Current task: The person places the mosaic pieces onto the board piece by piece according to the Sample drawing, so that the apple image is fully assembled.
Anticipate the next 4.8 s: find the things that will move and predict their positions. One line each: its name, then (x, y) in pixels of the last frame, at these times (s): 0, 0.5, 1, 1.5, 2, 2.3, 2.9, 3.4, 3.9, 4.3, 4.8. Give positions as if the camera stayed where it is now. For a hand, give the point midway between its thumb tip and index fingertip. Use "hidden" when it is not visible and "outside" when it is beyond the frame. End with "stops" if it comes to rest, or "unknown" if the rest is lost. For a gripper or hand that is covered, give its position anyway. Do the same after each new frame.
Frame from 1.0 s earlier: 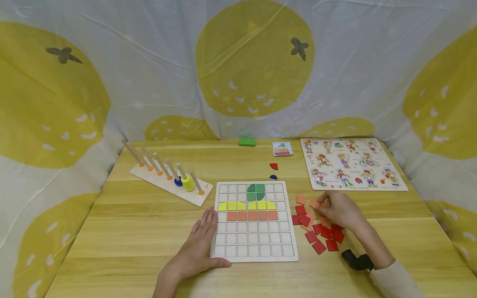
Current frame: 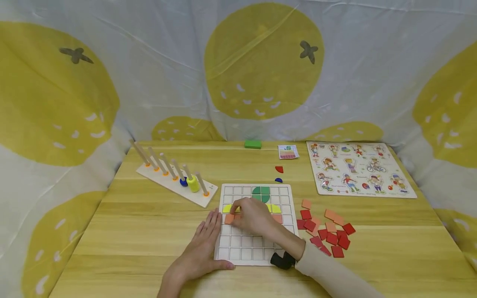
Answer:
orange square tile: (306, 204) (306, 204) (306, 204) (306, 204) (306, 204) (307, 203) (298, 211) (279, 229) stops
right hand: (226, 221) (224, 219) (223, 219) (241, 210) (304, 204) (304, 205) (296, 215) (277, 232) (282, 227) (327, 215) (322, 210)

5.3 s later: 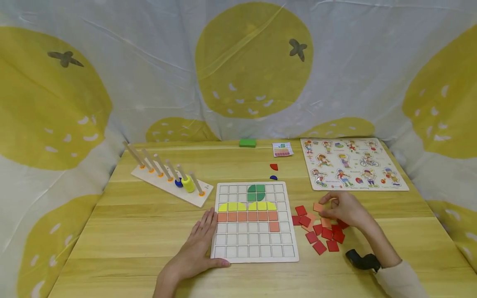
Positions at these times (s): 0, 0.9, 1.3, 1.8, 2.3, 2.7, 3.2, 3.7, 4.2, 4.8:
orange square tile: (318, 207) (266, 226) stops
orange square tile: (333, 214) (333, 214) (333, 214) (333, 214) (333, 214) (329, 211) (311, 209) (255, 228) stops
right hand: (315, 210) (263, 229) (258, 229) (291, 214) (333, 216) (325, 215) (308, 212) (252, 231) (248, 230) (249, 230)

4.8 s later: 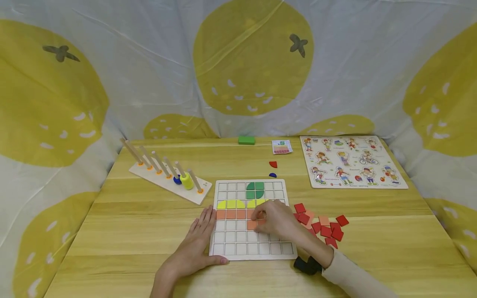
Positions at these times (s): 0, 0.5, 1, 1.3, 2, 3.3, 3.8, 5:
blue semicircle tile: (273, 175) (273, 175) (271, 174) (270, 174) (267, 172) (258, 172) (241, 194) (239, 195)
right hand: (247, 228) (250, 220) (268, 175) (266, 174) (263, 173) (254, 176) (237, 197) (236, 198)

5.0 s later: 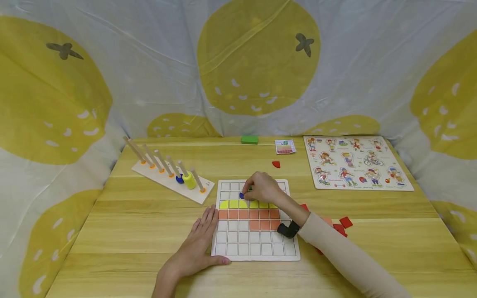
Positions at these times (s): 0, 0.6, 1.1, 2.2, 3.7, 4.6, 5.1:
orange square tile: hidden (313, 215) (313, 215) (301, 206) (244, 225) stops
orange square tile: hidden (328, 222) (328, 222) (328, 222) (328, 222) (322, 214) (318, 213)
right hand: (238, 198) (281, 193) (312, 218) (298, 210) (250, 220) (318, 216) (315, 214)

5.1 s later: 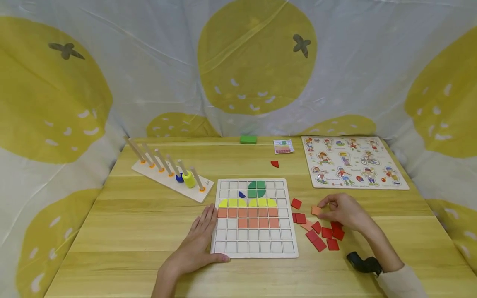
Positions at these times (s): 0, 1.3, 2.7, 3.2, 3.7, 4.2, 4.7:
orange square tile: (316, 211) (232, 224) stops
orange square tile: (307, 225) (307, 225) (307, 225) (307, 225) (307, 225) (308, 225) (313, 214)
right hand: (313, 213) (229, 225) (228, 225) (228, 225) (238, 220) (301, 223) (310, 217)

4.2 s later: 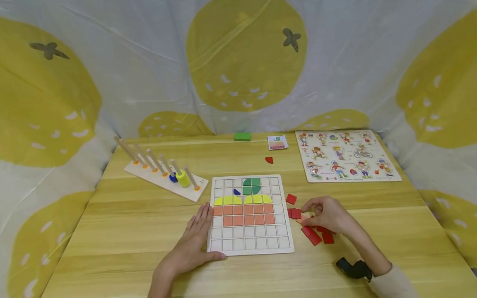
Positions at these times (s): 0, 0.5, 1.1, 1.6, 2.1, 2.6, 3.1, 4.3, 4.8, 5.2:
orange square tile: (303, 220) (308, 209) (247, 214) (218, 221) stops
red square tile: (296, 214) (296, 214) (296, 214) (296, 214) (296, 214) (287, 199) (286, 197) (271, 230) stops
right hand: (296, 219) (305, 212) (246, 216) (215, 224) (215, 223) (284, 199) (283, 201) (266, 232) (287, 204) (288, 202)

